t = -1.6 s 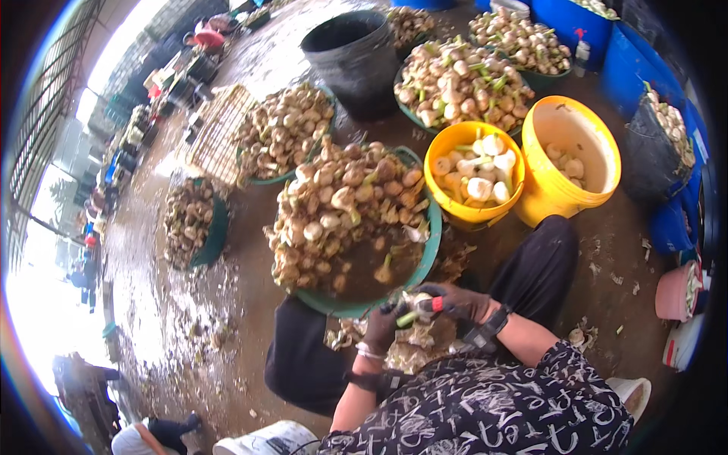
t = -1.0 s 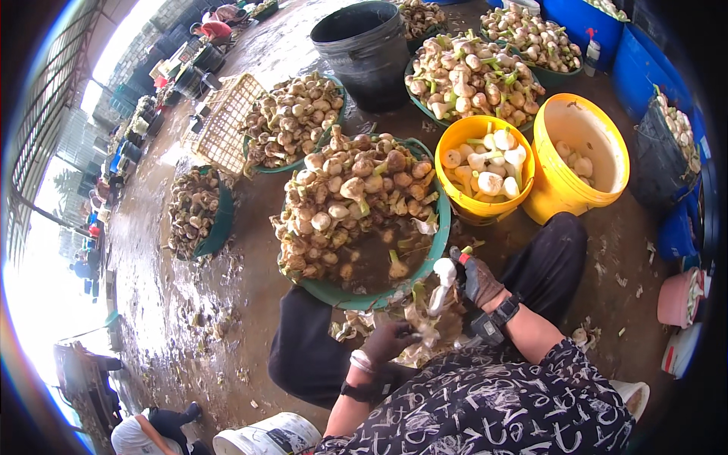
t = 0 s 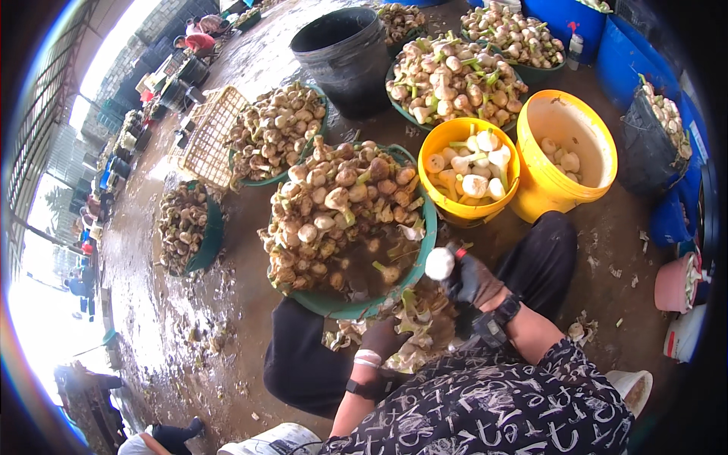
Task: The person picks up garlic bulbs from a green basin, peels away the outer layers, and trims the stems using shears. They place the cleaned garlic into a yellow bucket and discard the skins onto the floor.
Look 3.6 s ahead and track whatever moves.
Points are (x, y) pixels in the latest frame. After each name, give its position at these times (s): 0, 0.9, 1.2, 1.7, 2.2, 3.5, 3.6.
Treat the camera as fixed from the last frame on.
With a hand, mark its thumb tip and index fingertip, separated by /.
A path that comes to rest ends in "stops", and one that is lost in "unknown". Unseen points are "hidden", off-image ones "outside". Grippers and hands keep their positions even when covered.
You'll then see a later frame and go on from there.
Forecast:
small cutting tool with red band: (458, 253) hidden hidden hidden (467, 168) (468, 192) (466, 192)
long-stemmed peeled garlic bulb: (499, 158) (474, 176) (549, 92) hidden hidden hidden hidden
right hand: (461, 239)/(438, 252) (482, 182)/(474, 159) (544, 104)/(560, 75) (484, 157)/(490, 124) (469, 160)/(464, 140) (470, 186)/(481, 183) (464, 197)/(475, 192)

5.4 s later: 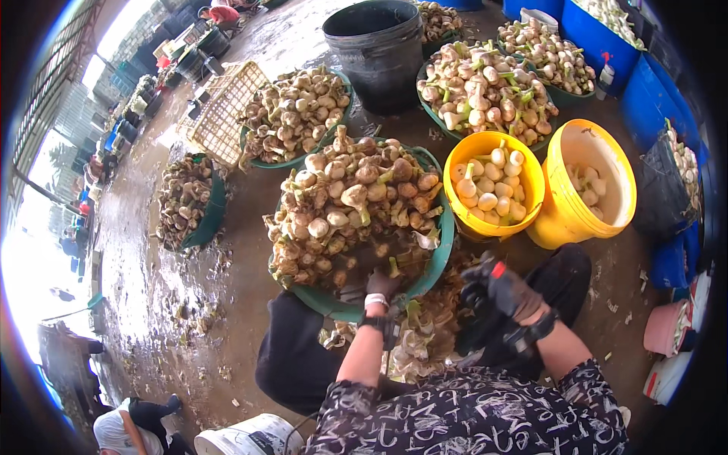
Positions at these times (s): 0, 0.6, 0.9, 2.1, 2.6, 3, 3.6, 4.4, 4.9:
small cutting tool with red band: (496, 268) (432, 293) (452, 277) (447, 282) (454, 287) (500, 258) (443, 279) (456, 286) (455, 280)
garlic bulb with thick stem: (392, 271) (418, 298) (425, 286) (429, 300) (431, 292) (470, 258) hidden hidden hidden
large garlic bulb with green stem: hidden hidden hidden hidden hidden hidden (393, 253) (411, 261) (422, 266)
left hand: (395, 271)/(378, 269) (430, 306)/(418, 283) (437, 301)/(428, 280) (407, 366)/(405, 360) (389, 305)/(385, 303) (382, 309)/(372, 307) (378, 277)/(383, 272) (426, 251)/(417, 237) (412, 276)/(411, 274)
right hand: (486, 254)/(467, 270) (427, 285)/(427, 286) (437, 276)/(425, 279) (442, 273)/(436, 278) (446, 274)/(434, 286) (503, 244)/(475, 241) (439, 264)/(430, 276) (448, 278)/(436, 286) (451, 270)/(443, 277)

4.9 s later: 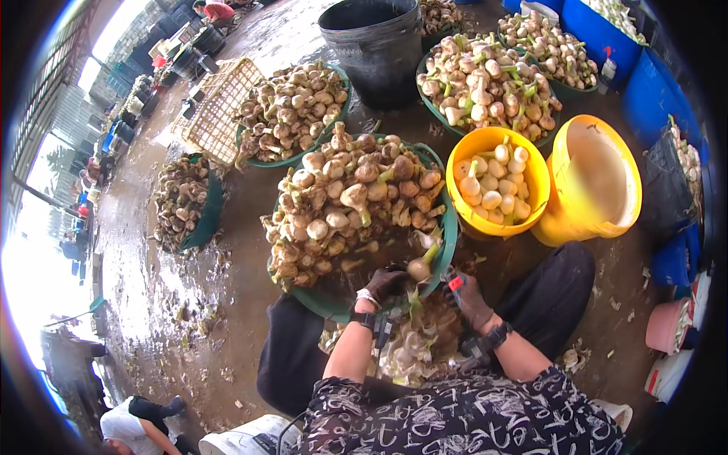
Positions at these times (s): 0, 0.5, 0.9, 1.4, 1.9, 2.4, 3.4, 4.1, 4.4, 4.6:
small cutting tool with red band: (454, 282) (454, 286) (442, 290) (441, 298) (434, 310) (430, 334) hidden hidden hidden hidden
large garlic bulb with green stem: (420, 267) (419, 272) (419, 275) (417, 308) (416, 315) (404, 311) (450, 295) (447, 301) stops
left hand: (409, 278)/(409, 275) (420, 259)/(406, 250) (426, 279)/(421, 267) (430, 318)/(409, 295) (426, 322)/(416, 304) (399, 309)/(404, 305) (439, 306)/(428, 292) (434, 305)/(427, 303) stops
right hand: (449, 272)/(441, 279) (448, 270)/(438, 287) (434, 280)/(433, 280) (435, 289)/(428, 295) (424, 305)/(424, 297) (426, 328)/(414, 313) (454, 291)/(439, 287) (440, 307)/(434, 294) stops

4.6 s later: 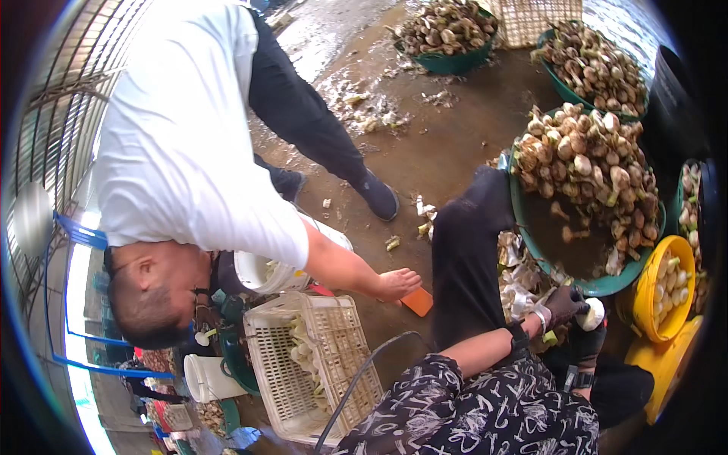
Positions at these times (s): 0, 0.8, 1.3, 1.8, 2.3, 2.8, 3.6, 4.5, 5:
left hand: (586, 304)/(582, 303) (581, 297)/(575, 296) (581, 297)/(574, 296) (580, 294)/(573, 292) (579, 292)/(572, 291) (579, 295)/(572, 294) (579, 294)/(572, 290) (580, 300)/(575, 293) (566, 305)/(567, 303)
right hand: (578, 315)/(587, 302) (587, 302)/(583, 291) (585, 305)/(584, 292) (581, 304)/(583, 290) (576, 304)/(581, 288) (574, 307)/(582, 289) (571, 310)/(582, 291) (581, 308)/(587, 292) (574, 317)/(586, 301)

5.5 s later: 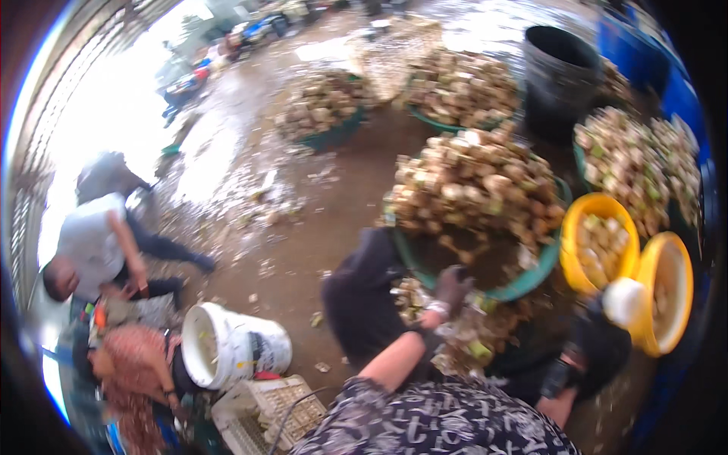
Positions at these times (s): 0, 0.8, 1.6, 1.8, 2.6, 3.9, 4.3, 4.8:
small cutting tool with red band: hidden hidden hidden hidden hidden (528, 336) (500, 340) (543, 316)
medium garlic bulb: hidden (530, 287) (518, 289) (518, 298) hidden (511, 326) (492, 323) (527, 311)
left hand: (474, 276)/(466, 265) (525, 306)/(522, 285) (519, 309)/(514, 293) (521, 315)/(515, 284) (509, 312)/(506, 309) (498, 330)/(504, 319) (489, 319)/(494, 305) (465, 321)/(466, 321)

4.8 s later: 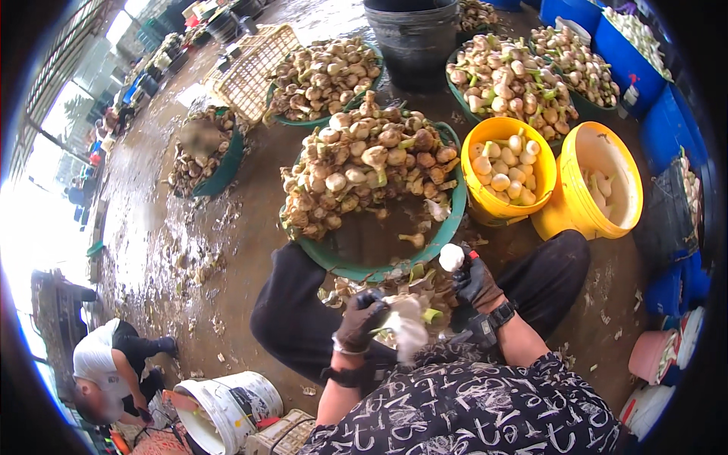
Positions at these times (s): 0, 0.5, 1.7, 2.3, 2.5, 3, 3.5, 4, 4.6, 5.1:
small cutting tool with red band: (471, 254) hidden (448, 267) (443, 292) (440, 292) (455, 254) (508, 215) (445, 251) (440, 267) (439, 271)
medium garlic bulb: (452, 257) (511, 214) hidden hidden hidden hidden hidden hidden hidden hidden
small garlic bulb: hidden hidden (425, 267) (430, 281) (425, 277) (435, 263) (480, 196) hidden hidden hidden
small brownish garlic bulb: (415, 240) (415, 240) (415, 240) (415, 240) (415, 240) (415, 240) (415, 240) (423, 255) (416, 268) (419, 275)
left hand: (383, 300)/(386, 299) (391, 231)/(388, 232) (436, 269)/(420, 254) (415, 280)/(418, 273) (417, 292)/(417, 278) (419, 324)/(417, 318) (400, 246)/(383, 235) (431, 265)/(423, 244) (425, 281)/(413, 263) (425, 283)/(422, 275)
right hand: (466, 243)/(453, 249) (536, 217)/(510, 209) (441, 263)/(429, 261) (431, 287)/(424, 273) (430, 290)/(423, 265) (445, 249)/(437, 253) (502, 198)/(476, 204) (436, 248)/(422, 250) (431, 259)/(433, 266) (428, 270)/(424, 275)

